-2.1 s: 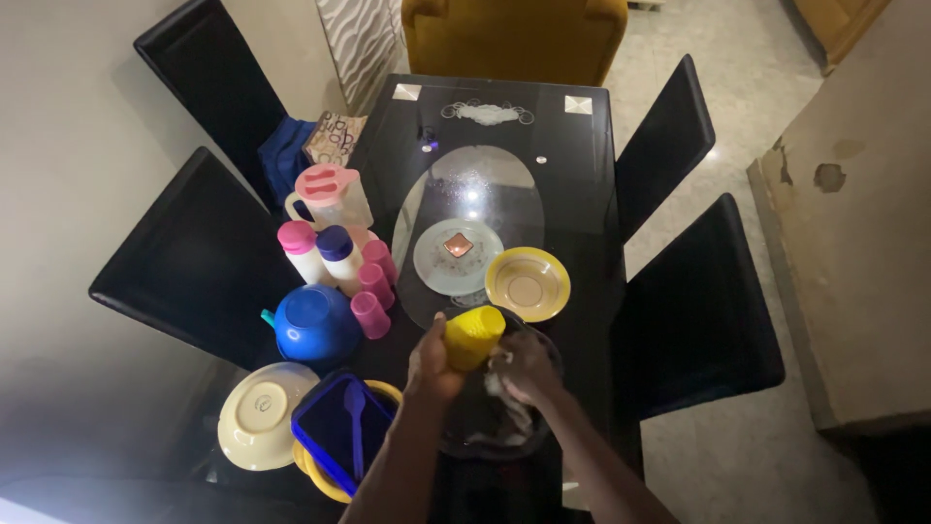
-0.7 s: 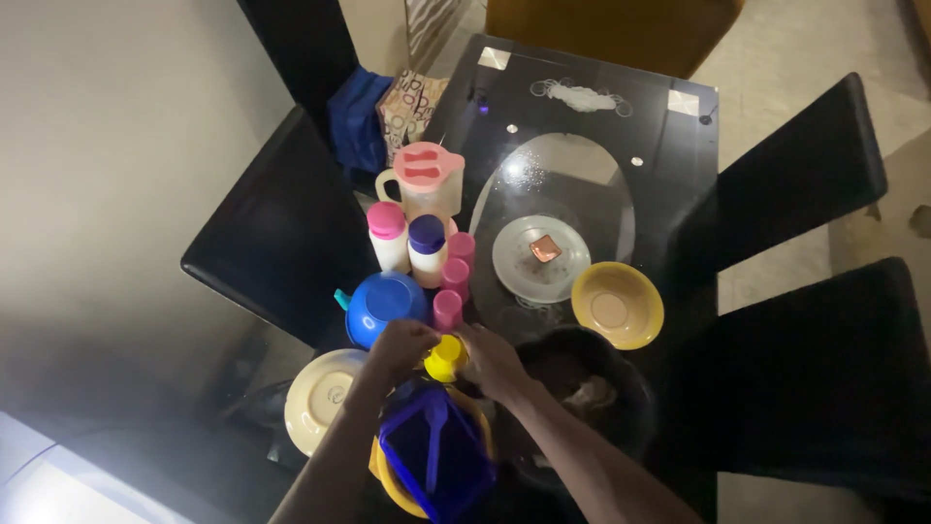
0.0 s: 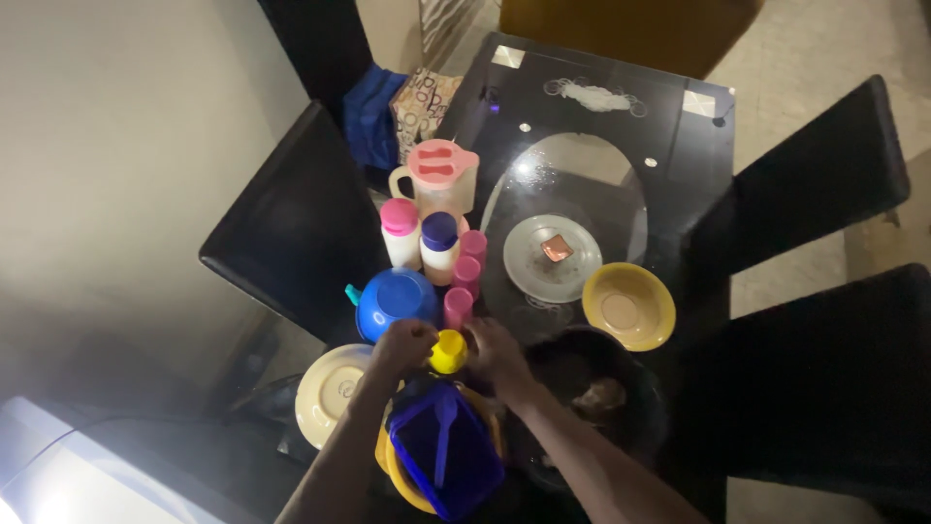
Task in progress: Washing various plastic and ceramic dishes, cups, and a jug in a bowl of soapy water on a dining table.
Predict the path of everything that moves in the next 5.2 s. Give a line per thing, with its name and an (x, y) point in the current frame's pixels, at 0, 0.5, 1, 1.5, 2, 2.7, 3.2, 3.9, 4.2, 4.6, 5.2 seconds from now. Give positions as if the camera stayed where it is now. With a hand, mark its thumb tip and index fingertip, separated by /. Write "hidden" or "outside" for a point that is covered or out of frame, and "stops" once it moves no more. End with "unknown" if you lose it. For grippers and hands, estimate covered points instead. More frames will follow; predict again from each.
yellow plastic cup: (448, 351) (427, 344) stops
yellow-rimmed bowl: (628, 306) (628, 306) (616, 287) (613, 288) (611, 293) (611, 259) (544, 315) (542, 362) (546, 363) (542, 372) (540, 364)
grey dishcloth: (598, 397) (598, 397) (598, 397) (598, 397) (598, 397) (598, 397) (598, 397) (580, 434) (600, 447) (600, 445) (597, 429)
left hand: (435, 334)/(436, 335) (537, 308)/(529, 304) (617, 285)/(606, 281) (597, 273)/(585, 261) (599, 275)/(580, 267) (595, 254)/(587, 244) (522, 326)/(520, 321) (518, 371)/(526, 357) (526, 370)/(534, 352) (526, 373)/(533, 357) (530, 363)/(534, 349)
right hand: (465, 346)/(462, 324) (571, 325)/(573, 309) (655, 288)/(661, 271) (660, 278)/(669, 259) (662, 298)/(663, 289) (680, 275)/(682, 260) (641, 337)/(620, 328) (586, 411)/(581, 429) (615, 420)/(606, 423) (602, 422)/(600, 428) (623, 392)/(620, 416)

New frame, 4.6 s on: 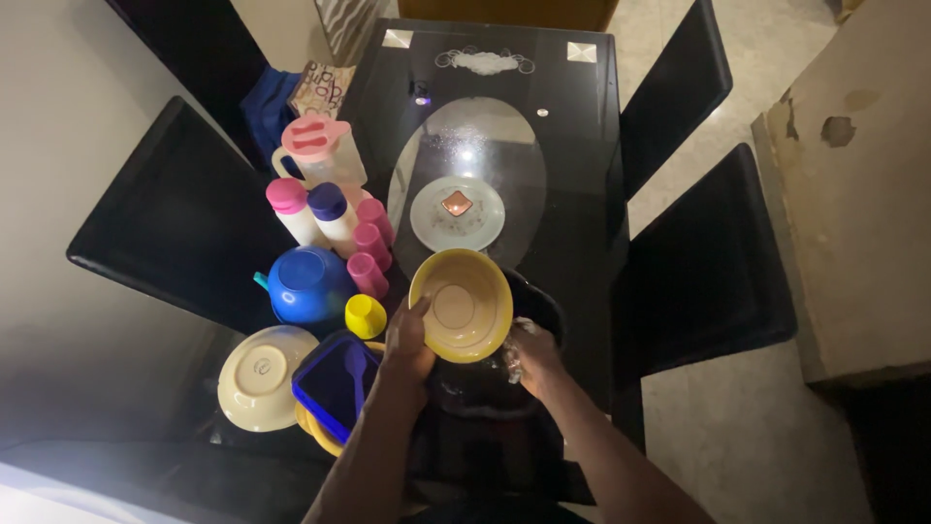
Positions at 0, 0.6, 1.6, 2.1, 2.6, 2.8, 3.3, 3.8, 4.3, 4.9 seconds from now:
yellow-rimmed bowl: (461, 304) (459, 296) (462, 301) (484, 313) (469, 307) (481, 311) (493, 311) (483, 316) (491, 300) (476, 296)
grey dishcloth: (516, 354) (513, 342) (459, 279) (478, 284) (476, 339) (500, 274) (460, 255) (448, 294) (452, 271) (498, 290)
left hand: (428, 296)/(435, 282) (429, 286)/(434, 275) (428, 272)/(448, 267) (448, 264)/(469, 276) (424, 265)/(453, 267) (438, 267)/(466, 271) (435, 250)/(466, 260) (431, 265)/(456, 286) (427, 253)/(454, 277) (433, 257)/(453, 262)
right hand: (504, 326)/(502, 331) (521, 297)/(517, 316) (473, 292)/(476, 279) (465, 286)/(478, 270) (475, 333)/(485, 333) (486, 295)/(493, 278) (457, 287)/(460, 252) (446, 303)/(442, 284) (444, 301)/(442, 279) (493, 317)/(483, 304)

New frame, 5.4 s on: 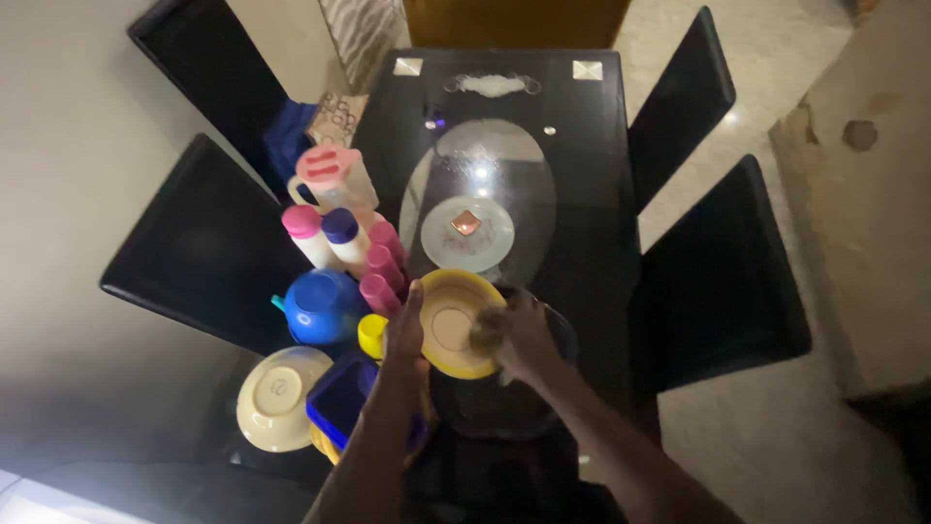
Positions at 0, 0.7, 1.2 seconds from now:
yellow-rimmed bowl: (460, 323) (475, 328) (495, 341)
grey dishcloth: (487, 333) (478, 298) (463, 291)
left hand: (415, 286)/(436, 293) (430, 283)/(456, 300) (431, 289)/(467, 302)
right hand: (473, 347)/(468, 332) (452, 330)/(465, 320) (464, 321)/(468, 289)

